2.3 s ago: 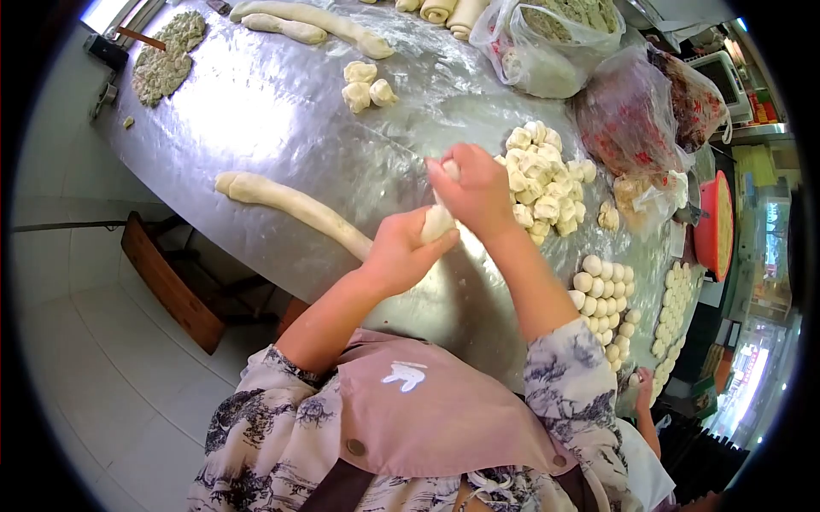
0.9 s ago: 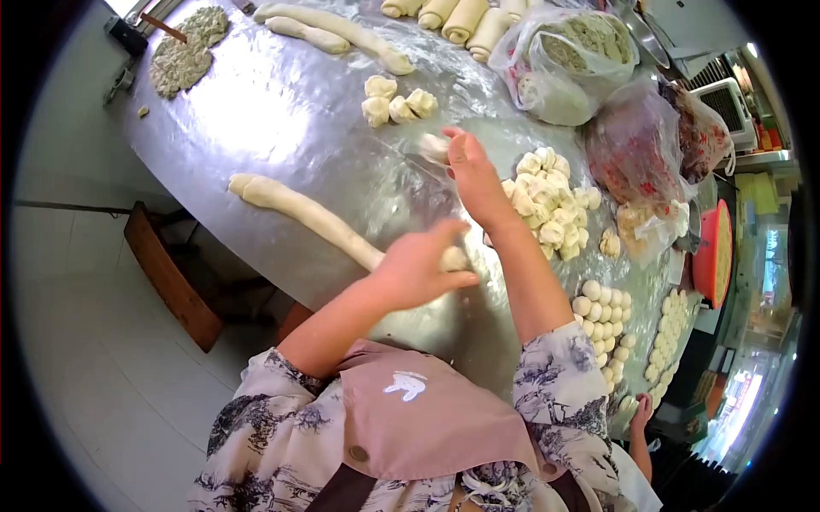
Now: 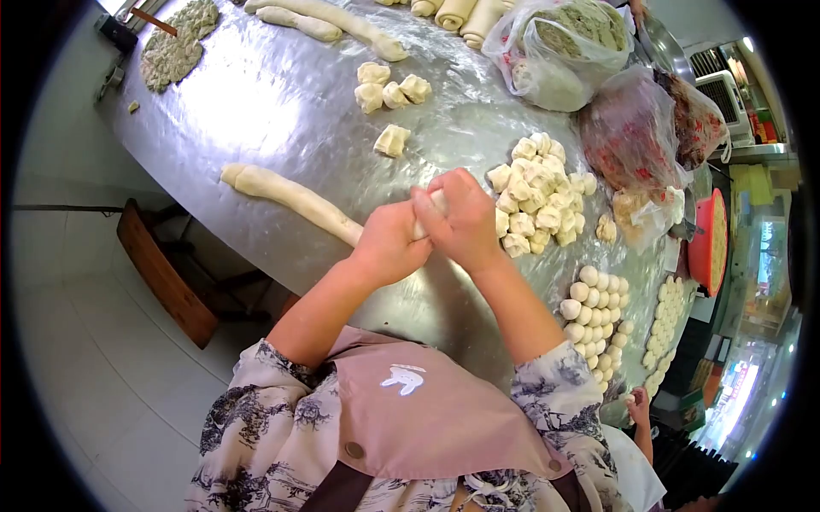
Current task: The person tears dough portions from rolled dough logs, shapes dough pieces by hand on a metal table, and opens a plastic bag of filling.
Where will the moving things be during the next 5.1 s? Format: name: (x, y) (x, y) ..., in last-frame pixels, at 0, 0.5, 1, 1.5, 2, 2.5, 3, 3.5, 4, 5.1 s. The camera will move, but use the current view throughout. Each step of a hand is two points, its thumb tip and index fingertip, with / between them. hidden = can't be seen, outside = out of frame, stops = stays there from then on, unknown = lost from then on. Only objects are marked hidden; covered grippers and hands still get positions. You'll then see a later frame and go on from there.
long dough log: (325, 215) (326, 223) (322, 221) (328, 228) (330, 228) (324, 223) (329, 225) (340, 223) (352, 228) (344, 223)
torn dough piece: (436, 202) (412, 116) stops
torn dough piece: hidden hidden (420, 212) (428, 147) (344, 126) stops
torn dough piece: hidden hidden hidden hidden hidden (422, 192) (372, 112) stops
torn dough piece: hidden hidden hidden hidden hidden hidden hidden (417, 202) (450, 144) (436, 121)
left hand: (431, 237)/(433, 219) (430, 237)/(394, 153) (424, 237)/(425, 207) (449, 275)/(440, 266) (423, 237)/(423, 175) (417, 231)/(415, 218) (420, 218)/(373, 138) (429, 225)/(433, 185) (441, 256)/(439, 228) (433, 231)/(431, 223)
right hand: (417, 199)/(432, 192) (418, 193)/(420, 164) (402, 213)/(418, 198) (399, 152)/(418, 134) (405, 216)/(412, 206) (395, 186)/(416, 178) (394, 202)/(399, 169) (412, 204)/(428, 189) (431, 146)/(445, 133) (413, 161)/(428, 157)

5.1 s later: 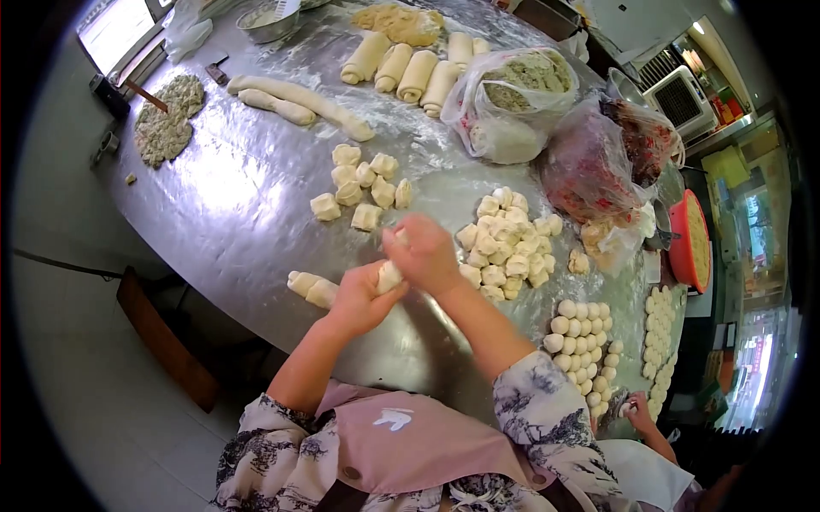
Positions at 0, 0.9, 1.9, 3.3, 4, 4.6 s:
long dough log: (333, 294) (358, 309) (354, 313) (387, 316) stops
left hand: (409, 294)/(407, 287) (429, 321)/(432, 292) (414, 309)/(412, 289) (367, 228)/(361, 190) (366, 227)/(369, 178) (366, 221)/(358, 168)
right hand: (385, 237)/(397, 232) (613, 192)/(610, 187) (402, 284)/(413, 277) (428, 301)/(436, 303) stops

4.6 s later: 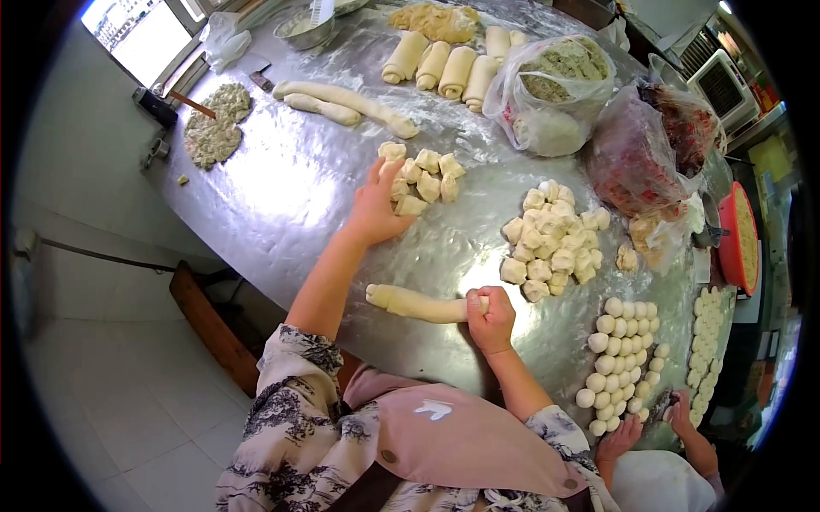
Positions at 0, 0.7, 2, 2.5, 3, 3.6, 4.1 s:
long dough log: (428, 307) (427, 306) (428, 306) (417, 298) (403, 300) (433, 282) (412, 288)
left hand: (411, 215)/(402, 163) (414, 200)/(404, 168) (443, 196)/(442, 179) (466, 319)/(479, 288) (468, 302)/(462, 283) (458, 296)/(426, 226) (457, 286)/(456, 262)
right hand: (471, 294)/(478, 296) (470, 293)/(479, 295) (471, 294)/(478, 296) (473, 284)/(478, 284) (446, 277)/(458, 275) (430, 201)/(437, 173) (428, 266)/(437, 255)

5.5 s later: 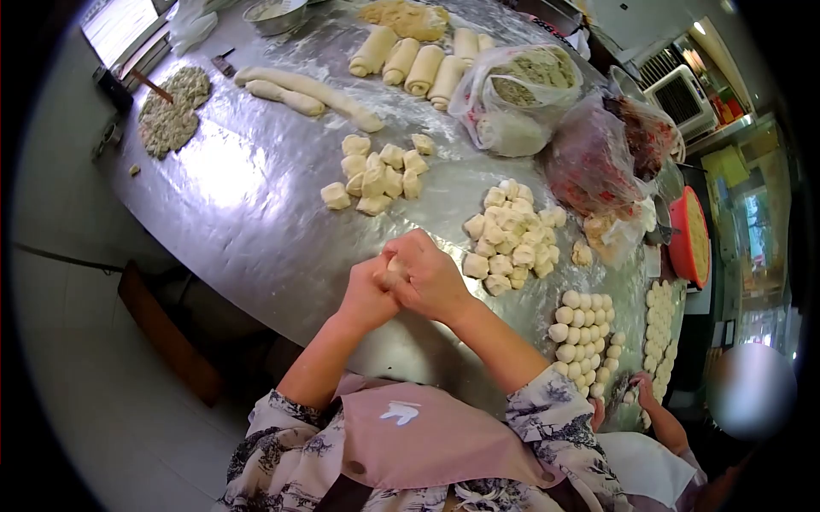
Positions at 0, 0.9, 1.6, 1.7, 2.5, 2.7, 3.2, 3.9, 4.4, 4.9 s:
long dough log: (387, 271) (374, 275) (375, 275) (393, 309) (370, 281) (368, 282) (378, 292) (379, 286) (410, 339) (341, 227)
torn dough piece: hidden hidden (382, 246) (392, 218) (341, 201) (341, 201) (341, 201) (341, 201) (341, 201) hidden
torn dough piece: hidden hidden hidden hidden hidden (384, 271) (380, 213) (373, 227) stops
torn dough piece: hidden hidden hidden hidden hidden hidden hidden (386, 278) (419, 234) (402, 218)
left hand: (409, 281)/(406, 272) (394, 283)/(356, 224) (391, 290)/(388, 282) (405, 320)/(400, 314) (387, 286)/(382, 265) (388, 287)/(387, 276) (394, 301)/(383, 265) (390, 295)/(388, 281) (423, 352)/(415, 347) (366, 247)/(338, 203)
right hand: (383, 269)/(392, 252) (365, 272)/(372, 259) (362, 246)/(380, 239) (372, 219)/(389, 210) (357, 272)/(368, 262) (355, 277)/(369, 264) (376, 230)/(386, 208) (370, 282)/(378, 269) (396, 235)/(415, 228) (410, 231)/(411, 218)

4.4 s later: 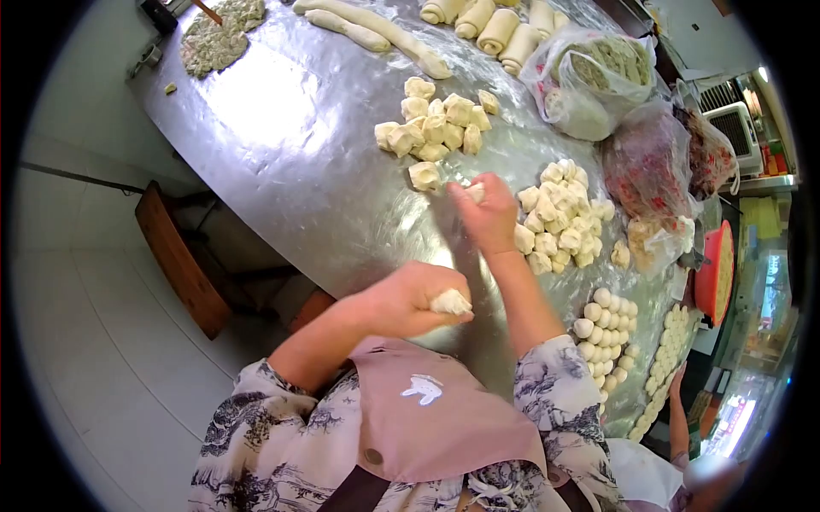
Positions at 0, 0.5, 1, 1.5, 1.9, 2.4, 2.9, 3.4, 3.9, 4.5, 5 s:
long dough log: (448, 302) (395, 166) stops
short dough log: (348, 29) (348, 29) (348, 29) (338, 23) (328, 140) (486, 296) (473, 283) (468, 254) (460, 236) (451, 232) (432, 233)
torn dough piece: (474, 192) (458, 172) (454, 181) stops
torn dough piece: hidden hidden hidden hidden hidden hidden hidden (509, 228) (457, 154) stops
torn dough piece: hidden hidden hidden hidden hidden hidden hidden hidden hidden (473, 220) (456, 108)
left hand: (463, 319)/(455, 311) (422, 192)/(400, 138) (373, 82)/(357, 41) (358, 42)/(345, 30) (328, 175)/(327, 160) (498, 302)/(522, 264) (500, 296)/(503, 275) (499, 275)/(496, 264) (484, 243)/(448, 166) (461, 248)/(463, 236) (441, 247)/(440, 197)
right hand: (451, 188)/(472, 185) (466, 187)/(469, 174) (463, 210)/(467, 192) (457, 209)/(466, 199) (460, 215)/(466, 206) (521, 291)/(519, 283) (506, 271)/(517, 269) (499, 217)/(514, 219) (466, 221)/(467, 207) (449, 217)/(466, 212) (457, 128)/(473, 110)

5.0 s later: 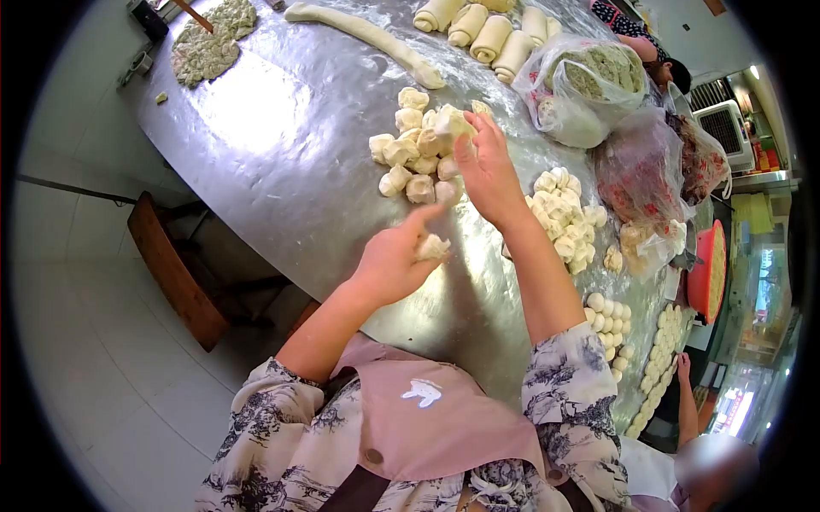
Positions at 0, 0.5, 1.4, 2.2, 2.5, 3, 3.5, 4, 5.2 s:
short dough log: (429, 248) (416, 245) (406, 244) (426, 247) (419, 249) (406, 249) (426, 243) (422, 241) (346, 169)
torn dough piece: hidden (437, 225) (398, 122) (377, 112) stops
left hand: (439, 261)/(436, 212) (425, 257)/(425, 233) (422, 254)/(407, 200) (445, 263)/(446, 237) (429, 264)/(431, 255) (420, 259)/(413, 210) (427, 270)/(430, 227) (419, 262)/(424, 259) (415, 256)/(402, 214)
right hand: (454, 143)/(469, 124) (424, 225)/(430, 218) (418, 177)/(432, 142) (423, 243)/(435, 234) (415, 237)/(425, 232) (444, 156)/(460, 123) (423, 235)/(429, 226) (400, 241)/(418, 227) (534, 334)/(535, 326)

